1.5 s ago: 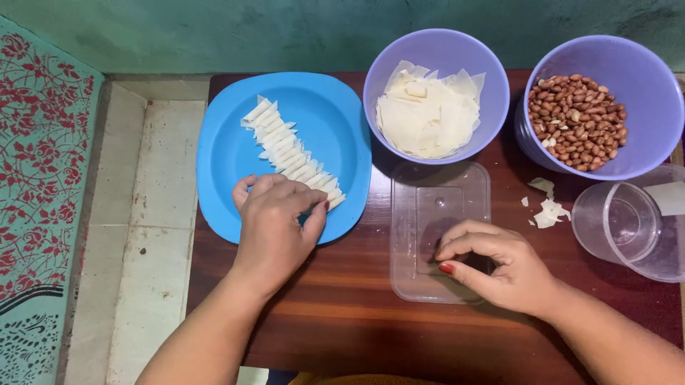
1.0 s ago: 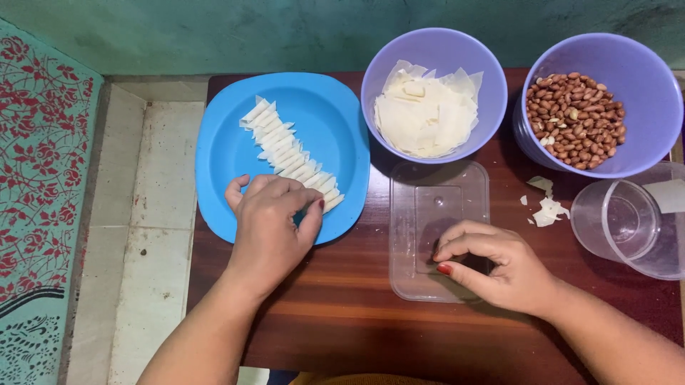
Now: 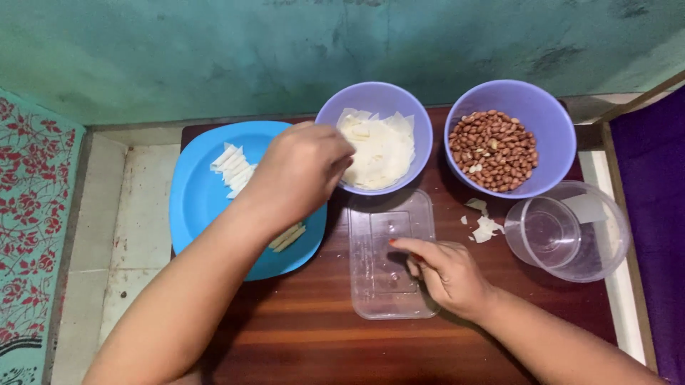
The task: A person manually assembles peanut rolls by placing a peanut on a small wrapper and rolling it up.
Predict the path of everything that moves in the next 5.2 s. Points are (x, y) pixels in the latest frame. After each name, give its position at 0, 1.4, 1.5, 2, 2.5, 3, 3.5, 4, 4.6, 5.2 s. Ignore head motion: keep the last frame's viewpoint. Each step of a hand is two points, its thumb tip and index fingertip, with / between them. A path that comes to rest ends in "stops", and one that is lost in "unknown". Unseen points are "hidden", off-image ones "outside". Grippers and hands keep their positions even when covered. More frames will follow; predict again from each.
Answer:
left hand: (345, 162)/(346, 158) (373, 253)/(382, 241) (375, 252)/(382, 236) (387, 259)/(390, 264) (384, 254)/(395, 239) (385, 254)/(390, 249) (397, 265)/(400, 257) (400, 268)/(406, 260) stops
right hand: (422, 264)/(397, 243) (402, 255)/(399, 225) (402, 255)/(397, 234) (412, 252)/(403, 255) (407, 256)/(403, 255) (415, 251)/(404, 247) (414, 250)/(411, 251) (575, 174)/(572, 150) (508, 144)/(495, 134) (497, 148)/(495, 147)

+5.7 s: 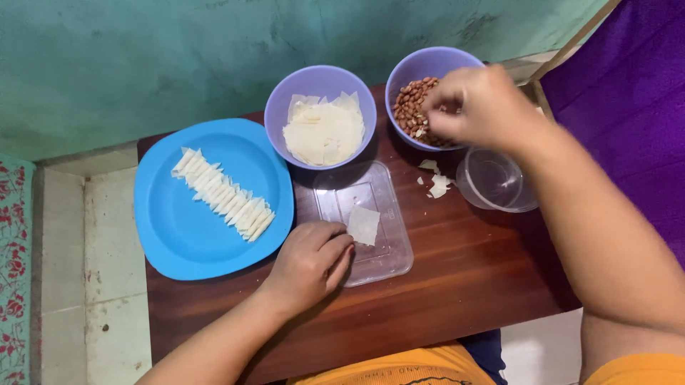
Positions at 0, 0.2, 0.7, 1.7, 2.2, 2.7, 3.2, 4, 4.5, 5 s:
left hand: (351, 246)/(354, 236) (360, 249)/(359, 240) (361, 246)/(360, 238) (361, 242)/(359, 239) (363, 241)/(360, 238) (359, 241)/(363, 237) (363, 243)/(363, 237) (366, 242)/(359, 238) (364, 238)/(362, 235) (364, 236)/(360, 234)
right hand: (430, 119)/(431, 112) (384, 220)/(383, 220) (371, 238)/(368, 237) (375, 239)/(366, 235) (381, 232)/(359, 224) (376, 231)/(354, 220) (376, 234)/(354, 219) (376, 236)/(353, 224) (377, 236)/(354, 216) (375, 235)/(352, 217)

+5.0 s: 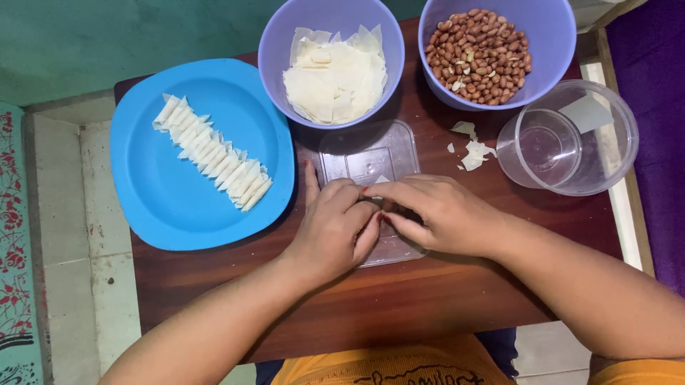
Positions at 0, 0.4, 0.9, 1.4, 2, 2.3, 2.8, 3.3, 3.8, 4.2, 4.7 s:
small white pastry wrapper: (379, 194) (379, 197) (391, 205) (395, 206) (387, 197) stops
right hand: (394, 214)/(369, 192) (396, 211)/(370, 186) (411, 198)/(373, 181) (416, 196)/(374, 179) (405, 212)/(375, 184) (403, 213)/(373, 180) (403, 210)/(371, 175) (404, 210)/(371, 180) (404, 208)/(371, 180) (420, 201)/(374, 179) (397, 217)/(400, 211)

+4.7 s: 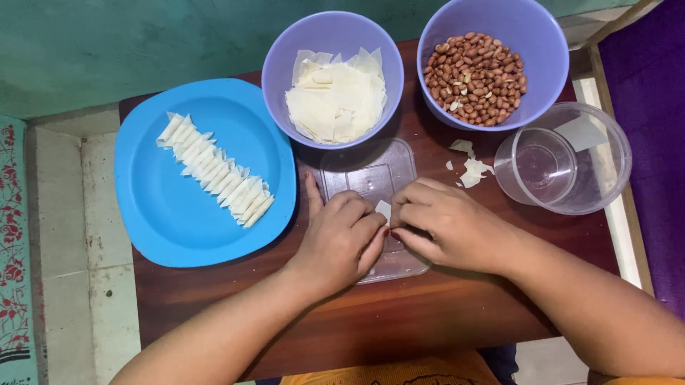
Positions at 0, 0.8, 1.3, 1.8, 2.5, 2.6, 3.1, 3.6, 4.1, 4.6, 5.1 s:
small white pastry wrapper: (383, 212) (383, 211) (385, 214) (383, 217) (401, 237) (400, 238) (402, 222) (408, 225) (400, 220) (402, 221) (333, 220)
left hand: (388, 227)/(385, 219) (386, 223)/(382, 217) (386, 223)/(382, 217) (386, 224)/(381, 216) (383, 247)/(385, 249) (381, 245)/(383, 249) (381, 225)/(383, 217) (393, 236)/(404, 224) (390, 228)/(392, 212) (391, 231)/(395, 226) (328, 212)/(332, 209)
right hand: (398, 232)/(400, 225) (395, 223)/(397, 220) (394, 221)/(391, 216) (397, 220)/(390, 214) (397, 255)/(390, 239) (395, 253)/(391, 242) (401, 229)/(397, 222) (396, 237)/(397, 237) (396, 252)/(391, 221) (401, 230)/(393, 220) (401, 228)/(393, 218)

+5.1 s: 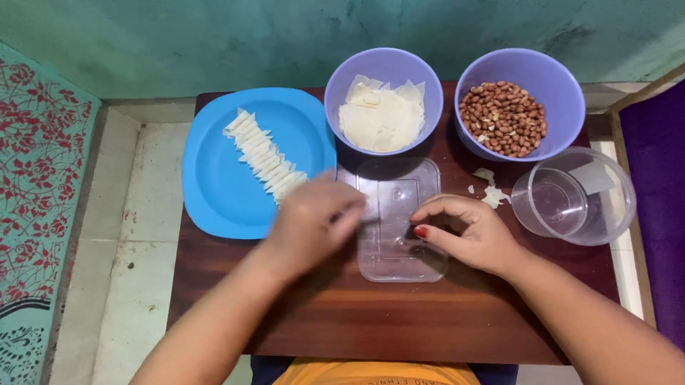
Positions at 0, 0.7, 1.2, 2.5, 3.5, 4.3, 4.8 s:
small white pastry wrapper: (365, 211) hidden hidden hidden hidden hidden (332, 216)
left hand: (362, 203)/(366, 200) (271, 176)/(275, 175) (273, 180)/(276, 181) (273, 178)/(276, 174) (277, 182)/(280, 175) (273, 181)/(280, 168) (320, 220)/(330, 203)
right hand: (420, 232)/(415, 222) (413, 233)/(411, 232) (410, 237)/(409, 235) (408, 237)/(406, 235) (409, 237)/(405, 236) (409, 237)/(406, 237) (409, 241)/(404, 230)

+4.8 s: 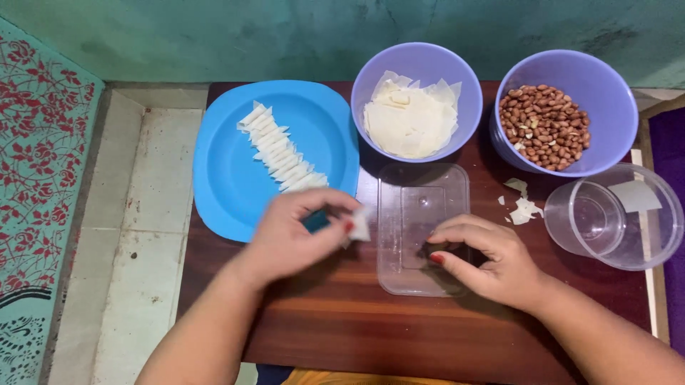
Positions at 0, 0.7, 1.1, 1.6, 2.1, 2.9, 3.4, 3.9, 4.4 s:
small white pastry wrapper: (358, 225) (446, 246) (438, 240) (437, 230) (436, 227) (435, 228) (431, 232) (430, 232) (438, 235)
left hand: (344, 229)/(356, 210) (433, 239)/(437, 208) (431, 243)/(426, 215) (442, 251)/(432, 216) (443, 250)/(432, 216) (434, 245)/(424, 216) (430, 242)/(428, 215) stops
right hand: (437, 253)/(432, 242) (446, 256)/(445, 215) (445, 250)/(445, 207) (445, 235)/(443, 204) (440, 242)/(442, 206) (442, 243)/(449, 209) (443, 249)/(447, 224) (446, 245)/(442, 227) (448, 238)/(448, 221)

